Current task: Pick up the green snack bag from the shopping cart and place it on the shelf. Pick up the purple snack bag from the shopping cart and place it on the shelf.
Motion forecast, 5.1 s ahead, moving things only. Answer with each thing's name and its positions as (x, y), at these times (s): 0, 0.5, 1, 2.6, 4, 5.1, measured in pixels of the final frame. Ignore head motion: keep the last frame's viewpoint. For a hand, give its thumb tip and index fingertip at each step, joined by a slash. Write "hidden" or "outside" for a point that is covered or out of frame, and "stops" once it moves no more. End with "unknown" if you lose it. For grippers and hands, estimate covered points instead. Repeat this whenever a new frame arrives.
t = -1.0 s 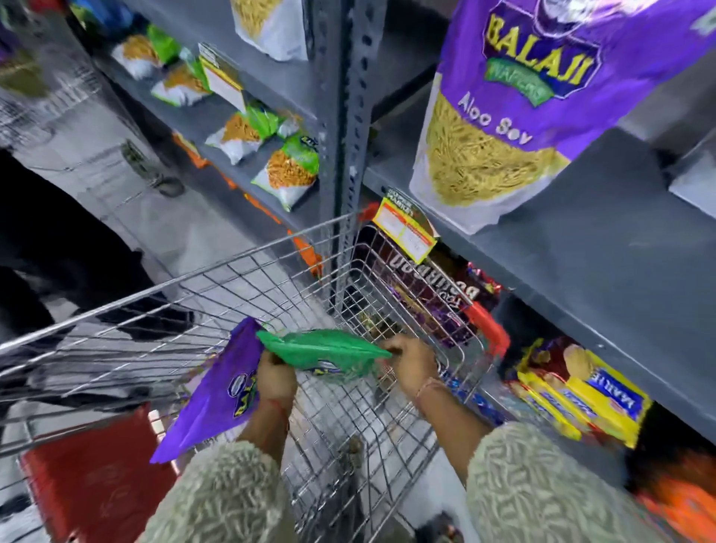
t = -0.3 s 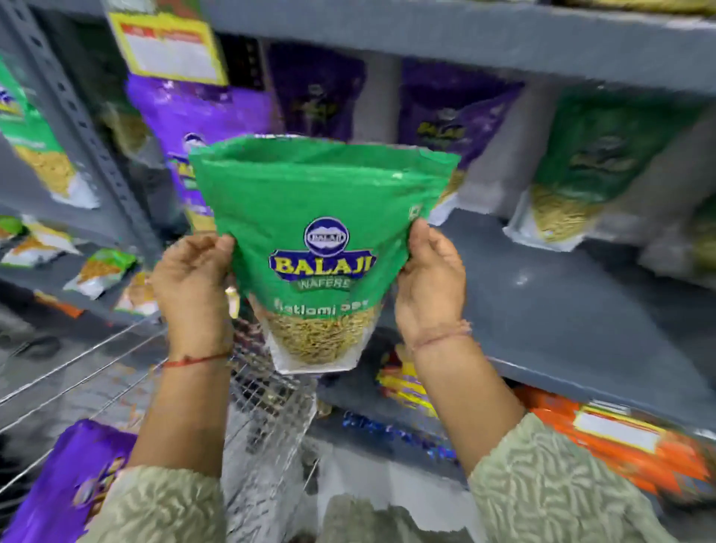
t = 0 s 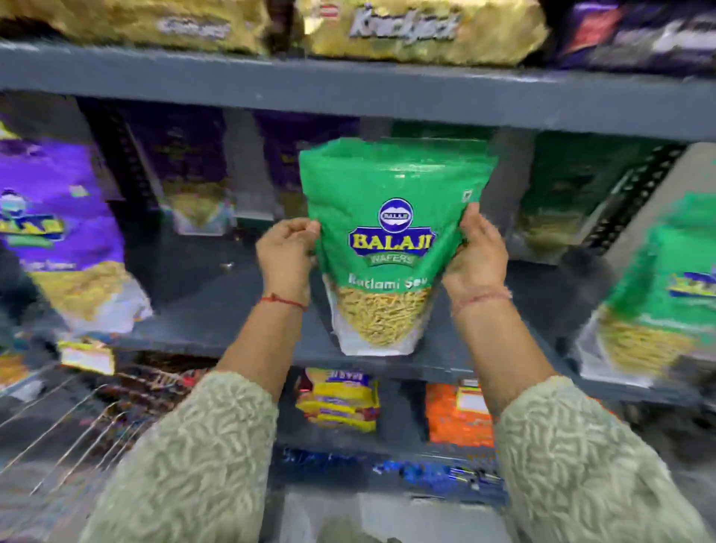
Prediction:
green Balaji Ratlami Sev bag: (389, 244) (458, 235) stops
purple Balaji Aloo Sev bag: hidden hidden hidden outside (270, 209) (264, 242)
left hand: (316, 226)/(316, 225) (399, 212)/(402, 211) (376, 229)/(373, 225) outside (223, 217)/(220, 211) (244, 343)/(242, 306)
right hand: (459, 207)/(460, 211) (522, 208)/(522, 211) (526, 259)/(530, 264) (24, 501)/(4, 505) (328, 221)/(326, 218) (281, 343)/(303, 316)

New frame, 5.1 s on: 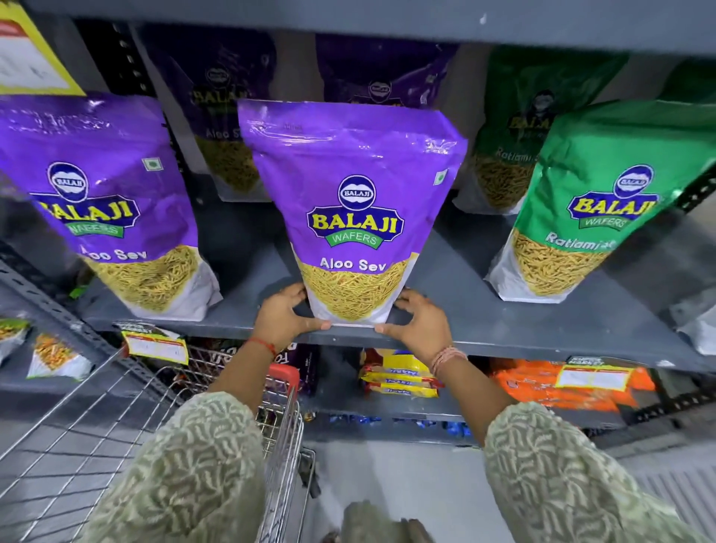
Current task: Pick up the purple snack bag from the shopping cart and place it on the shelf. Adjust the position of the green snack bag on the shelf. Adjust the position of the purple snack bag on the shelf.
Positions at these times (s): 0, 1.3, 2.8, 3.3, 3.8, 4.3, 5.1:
green Balaji Ratlami Sev bag: (599, 207) (588, 206) (617, 241) (617, 241) (617, 241) (576, 241) (611, 246)
purple Balaji Aloo Sev bag: (352, 215) (374, 236) (374, 236) (374, 236) (374, 236) (374, 236) (356, 215)
green Balaji Ratlami Sev bag: (699, 322) (699, 322) (699, 322) outside stops
left hand: (329, 327)/(317, 285) (512, 306)/(491, 279) outside/(673, 305) (710, 354)/(666, 320) (599, 362)/(533, 332) (524, 341)/(502, 305) (336, 331)/(313, 276)
right hand: (373, 327)/(389, 295) (548, 306)/(558, 284) outside outside (617, 371)/(646, 326) (552, 340)/(569, 306) (366, 328)/(392, 282)

